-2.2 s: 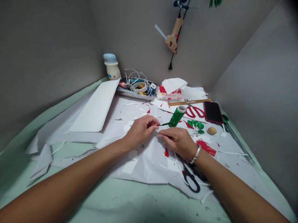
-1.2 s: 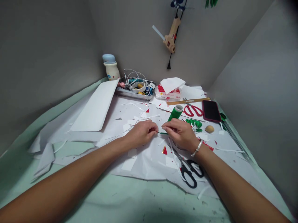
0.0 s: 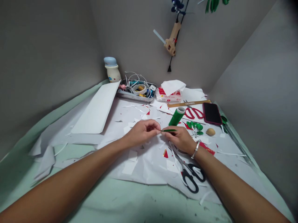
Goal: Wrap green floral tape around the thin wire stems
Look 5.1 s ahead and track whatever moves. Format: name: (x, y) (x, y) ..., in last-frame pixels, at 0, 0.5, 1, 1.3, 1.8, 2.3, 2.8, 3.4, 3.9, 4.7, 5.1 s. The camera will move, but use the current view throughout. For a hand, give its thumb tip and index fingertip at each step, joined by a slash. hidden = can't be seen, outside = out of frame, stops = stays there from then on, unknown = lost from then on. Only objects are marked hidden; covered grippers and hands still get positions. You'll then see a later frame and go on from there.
thin wire stem wrapped in green: (167, 131) (166, 138) (162, 128) (165, 139) (163, 127) (160, 131) (160, 134) (160, 126) (168, 136) (166, 132) (163, 138)
left hand: (159, 132)/(160, 133) (157, 137)/(161, 139) (154, 129)/(156, 130) (157, 137)/(160, 139) (154, 130)/(156, 131) (153, 132)/(157, 134) (154, 134)/(156, 136) (153, 129)/(155, 129) (160, 136)/(162, 137) (159, 132)/(160, 134) (155, 137)/(159, 138)
right hand: (164, 134)/(160, 135) (168, 129)/(164, 130) (160, 142)/(157, 143) (166, 130)/(162, 132) (161, 141)/(158, 142) (163, 135)/(161, 135) (165, 134)/(163, 136) (161, 140)/(158, 141) (165, 132)/(162, 133) (163, 135)/(160, 137) (165, 133)/(162, 134)

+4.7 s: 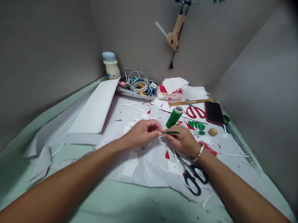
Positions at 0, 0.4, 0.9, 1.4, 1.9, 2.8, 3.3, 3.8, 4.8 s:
thin wire stem wrapped in green: (169, 133) (165, 139) (162, 125) (168, 130) (171, 143) (163, 125) (170, 133) (170, 144) (163, 126)
left hand: (161, 133)/(162, 135) (157, 137)/(160, 139) (154, 128)/(156, 129) (161, 132)/(162, 133) (162, 142)/(165, 144) (155, 128)/(157, 129) (162, 134)/(163, 135) (161, 141)/(164, 144) (155, 129)/(157, 130)
right hand: (164, 135)/(162, 137) (167, 134)/(164, 135) (163, 140)/(161, 140) (164, 137)/(162, 138) (168, 130)/(166, 133) (162, 141)/(160, 142) (166, 134)/(163, 136) (168, 131)/(166, 132) (162, 142)/(161, 142)

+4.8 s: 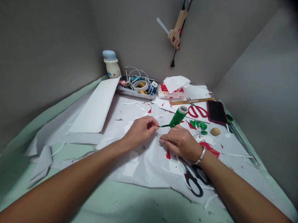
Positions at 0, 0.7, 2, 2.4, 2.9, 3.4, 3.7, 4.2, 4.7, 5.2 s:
thin wire stem wrapped in green: (164, 126) (164, 125) (166, 126) (172, 145) (163, 136) (161, 133) (164, 133) (170, 143) (160, 134) (162, 125)
left hand: (156, 128)/(158, 129) (156, 128)/(158, 129) (158, 128)/(159, 129) (162, 142)/(166, 144) (156, 135)/(161, 137) (155, 134)/(159, 136) (156, 134)/(159, 136) (161, 142)/(164, 143) (155, 134)/(158, 136) (155, 128)/(157, 129)
right hand: (163, 141)/(162, 142) (164, 141)/(162, 142) (163, 142)/(161, 143) (170, 131)/(166, 132) (168, 137)/(164, 137) (166, 138)/(163, 139) (169, 132)/(166, 132) (169, 129)/(166, 130) (166, 137)/(162, 137) (162, 142)/(159, 142)

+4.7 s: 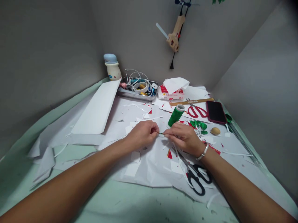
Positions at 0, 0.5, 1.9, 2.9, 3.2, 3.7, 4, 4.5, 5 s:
thin wire stem wrapped in green: (162, 133) (164, 125) (164, 127) (172, 144) (166, 125) (172, 135) (164, 125) (168, 126) (173, 138)
left hand: (156, 134)/(159, 136) (156, 127)/(158, 128) (156, 129)/(158, 131) (163, 143)/(166, 144) (159, 128)/(160, 128) (165, 137)/(166, 137) (156, 128)/(158, 130) (161, 128)/(162, 129) (165, 138)/(167, 139)
right hand: (167, 136)/(164, 136) (163, 141)/(160, 141) (165, 140)/(162, 139) (170, 132)/(167, 134) (164, 140)/(162, 140) (168, 133)/(165, 135) (165, 140)/(163, 139) (164, 139)/(162, 139) (170, 131)/(166, 133)

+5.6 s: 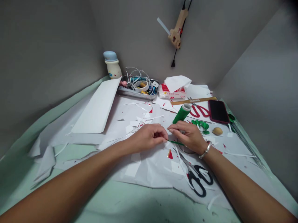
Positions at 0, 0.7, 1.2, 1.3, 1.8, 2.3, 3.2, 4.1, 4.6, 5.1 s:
thin wire stem wrapped in green: (174, 142) (173, 142) (166, 136) (171, 142) (165, 129) (169, 126) (166, 126) (173, 142) (164, 134) (167, 126)
left hand: (164, 140)/(168, 142) (165, 140)/(168, 142) (160, 135)/(163, 138) (163, 139)/(166, 142) (157, 130)/(160, 132) (162, 128)/(163, 128) (158, 129)/(160, 130) (164, 140)/(168, 141) (159, 134)/(162, 137) (158, 128)/(160, 129)
right hand: (172, 131)/(168, 132) (172, 130)/(168, 131) (170, 135)/(166, 135) (171, 131)/(169, 132) (167, 138)/(164, 137) (166, 138)/(163, 139) (166, 140)/(163, 140) (172, 131)/(169, 132) (170, 137)/(166, 136) (165, 142)/(162, 142)

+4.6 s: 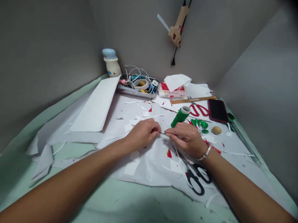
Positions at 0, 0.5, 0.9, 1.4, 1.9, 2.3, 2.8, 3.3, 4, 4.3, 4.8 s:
thin wire stem wrapped in green: (163, 133) (166, 125) (173, 136) (164, 133) (166, 124) (172, 139) (165, 134) (172, 138) (166, 125) (169, 138) (165, 126)
left hand: (158, 133)/(161, 135) (157, 127)/(159, 127) (165, 136)/(167, 137) (158, 133)/(161, 135) (158, 126)/(160, 127) (164, 137)/(167, 139) (159, 132)/(163, 134) (162, 136)/(167, 138) (156, 127)/(159, 128) (159, 135)/(163, 138) (155, 127)/(158, 128)
right hand: (169, 135)/(165, 135) (164, 141)/(161, 140) (170, 130)/(166, 131) (169, 135)/(165, 134) (164, 141)/(161, 141) (171, 129)/(167, 130) (169, 134)/(166, 134) (172, 128)/(169, 129) (164, 139)/(162, 140) (170, 130)/(166, 130) (164, 140)/(161, 140)

